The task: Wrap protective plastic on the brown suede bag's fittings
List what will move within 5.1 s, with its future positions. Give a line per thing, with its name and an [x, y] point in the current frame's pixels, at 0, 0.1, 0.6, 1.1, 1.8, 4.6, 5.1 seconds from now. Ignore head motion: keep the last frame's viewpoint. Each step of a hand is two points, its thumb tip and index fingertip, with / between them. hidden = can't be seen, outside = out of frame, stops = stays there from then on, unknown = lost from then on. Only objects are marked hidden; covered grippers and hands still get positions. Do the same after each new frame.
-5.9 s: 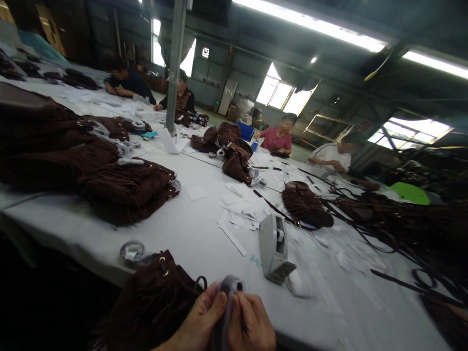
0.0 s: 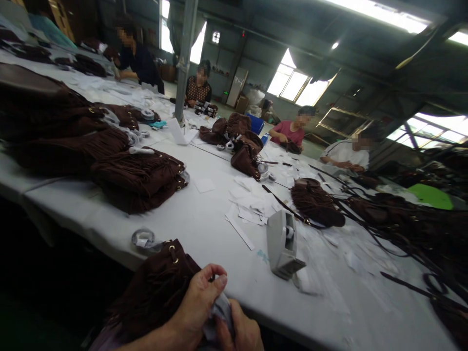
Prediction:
plastic-wrapped brown bag strap: [222, 314] [220, 318] [229, 311] [231, 305] [226, 315] [234, 310] [237, 309]
left hand: [225, 270]/[222, 275] [231, 277]/[232, 283] [234, 264]/[228, 264] [236, 264]/[230, 265] [241, 277]/[238, 280] [236, 264]/[232, 273] [243, 274]/[237, 290]
right hand: [220, 315]/[219, 309] [222, 316]/[219, 313] [216, 320]/[222, 307] [228, 299]/[224, 304] [225, 316]/[222, 301] unknown

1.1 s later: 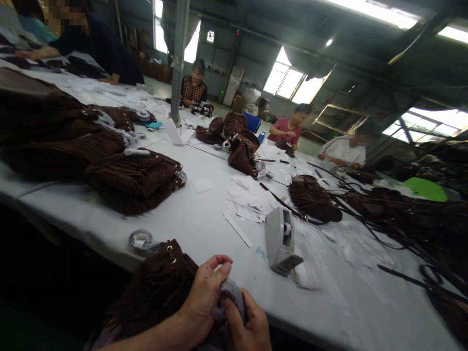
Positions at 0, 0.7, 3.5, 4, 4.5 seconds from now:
plastic-wrapped brown bag strap: [230, 301] [224, 311] [231, 306] [234, 306] [230, 308]
left hand: [233, 261]/[228, 262] [238, 273]/[236, 277] [232, 261]/[230, 270] [239, 270]/[234, 286] [249, 293]/[247, 297]
right hand: [227, 296]/[223, 301] [223, 313]/[221, 298] unknown

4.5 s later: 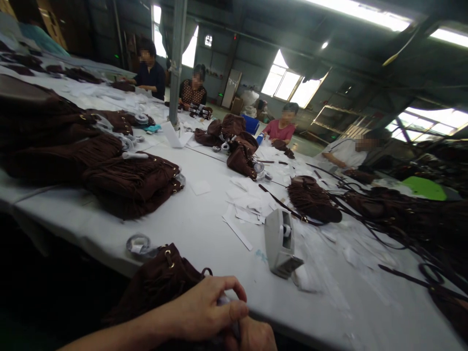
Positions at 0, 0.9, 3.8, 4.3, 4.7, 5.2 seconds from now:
plastic-wrapped brown bag strap: [229, 314] [221, 326] [210, 310] [203, 303] [205, 284] [198, 269]
left hand: [248, 299]/[246, 303] [235, 290]/[228, 296] [220, 260]/[217, 277] [215, 257]/[213, 273] [208, 241]/[211, 258] [197, 229]/[198, 246]
right hand: [229, 328]/[224, 307] [219, 334]/[221, 303] unknown

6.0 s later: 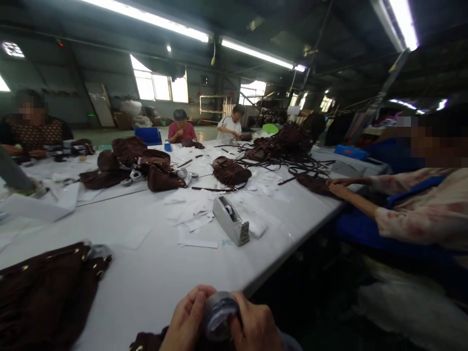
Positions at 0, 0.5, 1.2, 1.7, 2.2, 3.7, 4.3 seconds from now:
plastic-wrapped brown bag strap: [220, 314] [239, 285] [247, 277] [232, 284] [226, 235] [215, 255] [214, 260]
left hand: [205, 286]/[217, 293] [243, 280]/[236, 262] unknown
right hand: [230, 306]/[228, 309] [242, 296]/[246, 288] [227, 286]/[224, 266] [213, 288]/[221, 261] [223, 245]/[224, 237] [227, 259]/[215, 241] [209, 262]/[213, 257]

